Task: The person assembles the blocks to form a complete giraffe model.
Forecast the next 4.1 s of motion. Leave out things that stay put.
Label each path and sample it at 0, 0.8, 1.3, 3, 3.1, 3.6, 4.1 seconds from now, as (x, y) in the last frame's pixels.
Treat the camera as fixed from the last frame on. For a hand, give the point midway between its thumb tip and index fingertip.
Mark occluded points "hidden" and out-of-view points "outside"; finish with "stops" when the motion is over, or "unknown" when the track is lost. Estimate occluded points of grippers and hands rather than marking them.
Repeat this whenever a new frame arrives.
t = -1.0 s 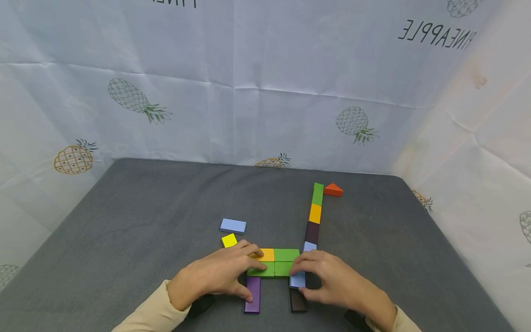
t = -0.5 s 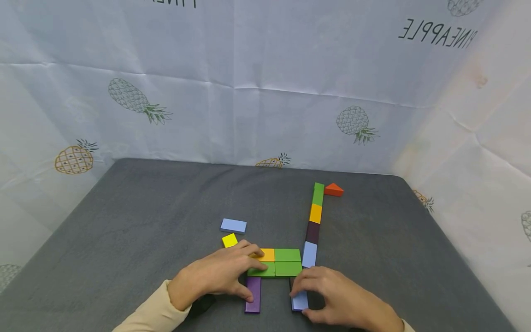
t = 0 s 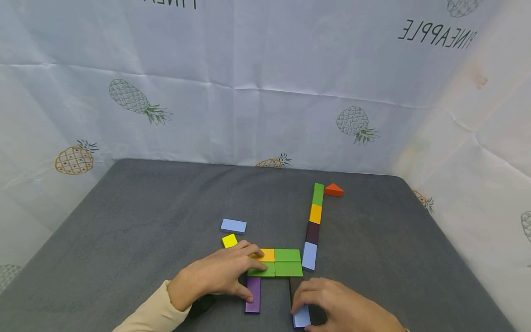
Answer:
right hand: (298, 329) outside (298, 330) (294, 331) (294, 331) (291, 303) (291, 291)

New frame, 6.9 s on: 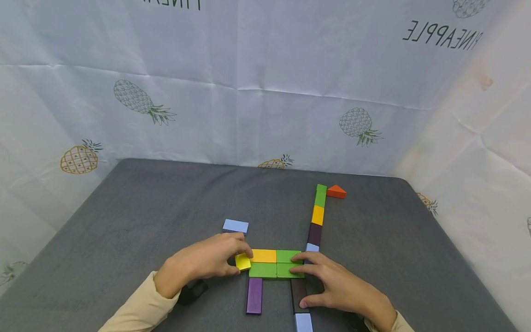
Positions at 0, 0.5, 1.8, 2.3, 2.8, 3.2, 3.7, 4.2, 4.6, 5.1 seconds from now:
yellow cube block: (243, 263) (249, 279) (254, 316) (255, 322) stops
left hand: (243, 270) (249, 291) (255, 330) outside outside outside outside outside (259, 330) (258, 281)

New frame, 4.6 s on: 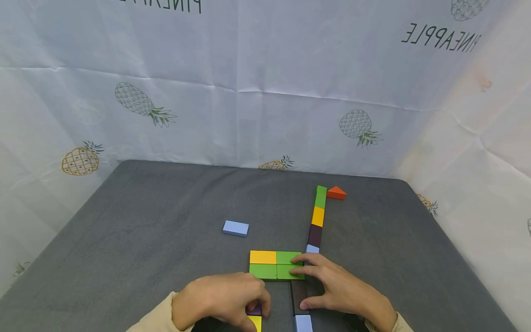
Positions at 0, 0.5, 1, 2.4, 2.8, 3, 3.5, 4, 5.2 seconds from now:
light blue rectangular block: (236, 228) (236, 228) (236, 228) (234, 239) (233, 246) (234, 251) (237, 260) (239, 259) hidden
left hand: (259, 331) (258, 282) (246, 253) (234, 244) (235, 250) (237, 256) (241, 264) (243, 264) unknown

